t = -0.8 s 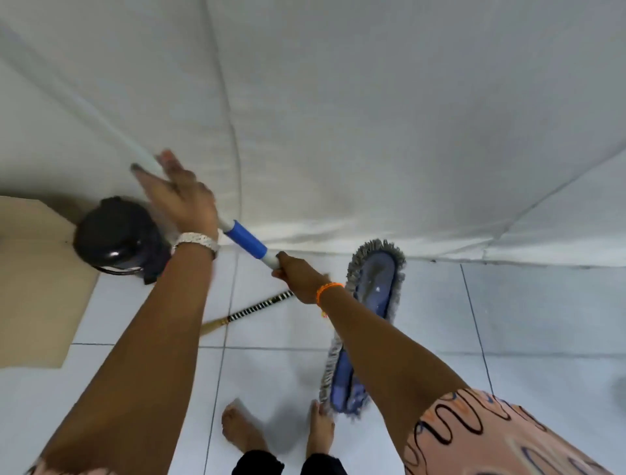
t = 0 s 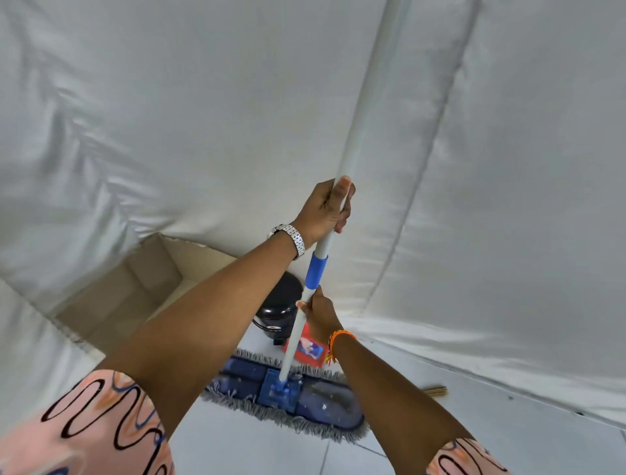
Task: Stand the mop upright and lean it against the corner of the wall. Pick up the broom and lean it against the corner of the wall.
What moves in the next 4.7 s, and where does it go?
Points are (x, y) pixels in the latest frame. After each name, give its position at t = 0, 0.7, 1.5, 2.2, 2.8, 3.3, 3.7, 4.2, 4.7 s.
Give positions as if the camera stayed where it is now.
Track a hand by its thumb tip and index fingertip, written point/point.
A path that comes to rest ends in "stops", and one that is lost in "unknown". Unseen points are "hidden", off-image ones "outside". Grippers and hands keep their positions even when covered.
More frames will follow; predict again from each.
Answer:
blue flat mop with white handle: (315, 272) (194, 239) (169, 223) (204, 234) (203, 222) (197, 208) (195, 220) stops
left hand: (346, 176)/(347, 202) (165, 150)/(169, 174) (123, 148)/(136, 167) (176, 176)/(184, 189) (193, 176)/(195, 183) (183, 201)/(184, 197) (237, 255)/(242, 238) (318, 333)/(317, 314) (364, 367)/(356, 354)
right hand: (300, 300)/(305, 295) (162, 251)/(169, 250) (149, 225)/(154, 223) (190, 236)/(193, 236) (199, 236)/(205, 236) (200, 247)/(212, 244) (264, 290)/(282, 279) (376, 369)/(383, 345) (422, 397)/(414, 373)

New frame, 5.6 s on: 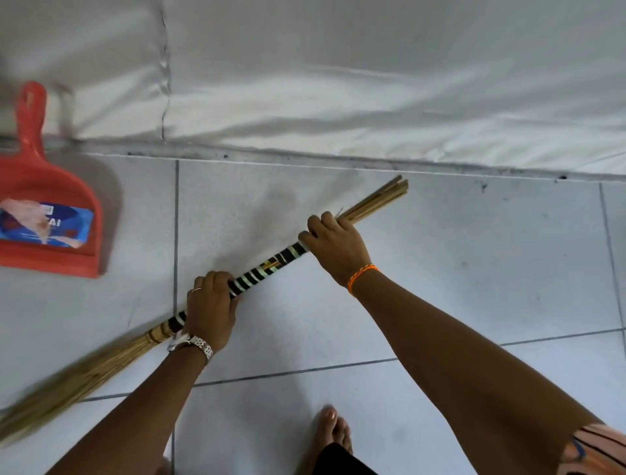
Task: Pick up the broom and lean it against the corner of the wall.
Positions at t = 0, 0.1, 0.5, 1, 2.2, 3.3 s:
right hand: (323, 243)/(310, 238) (328, 221)/(312, 208) unknown

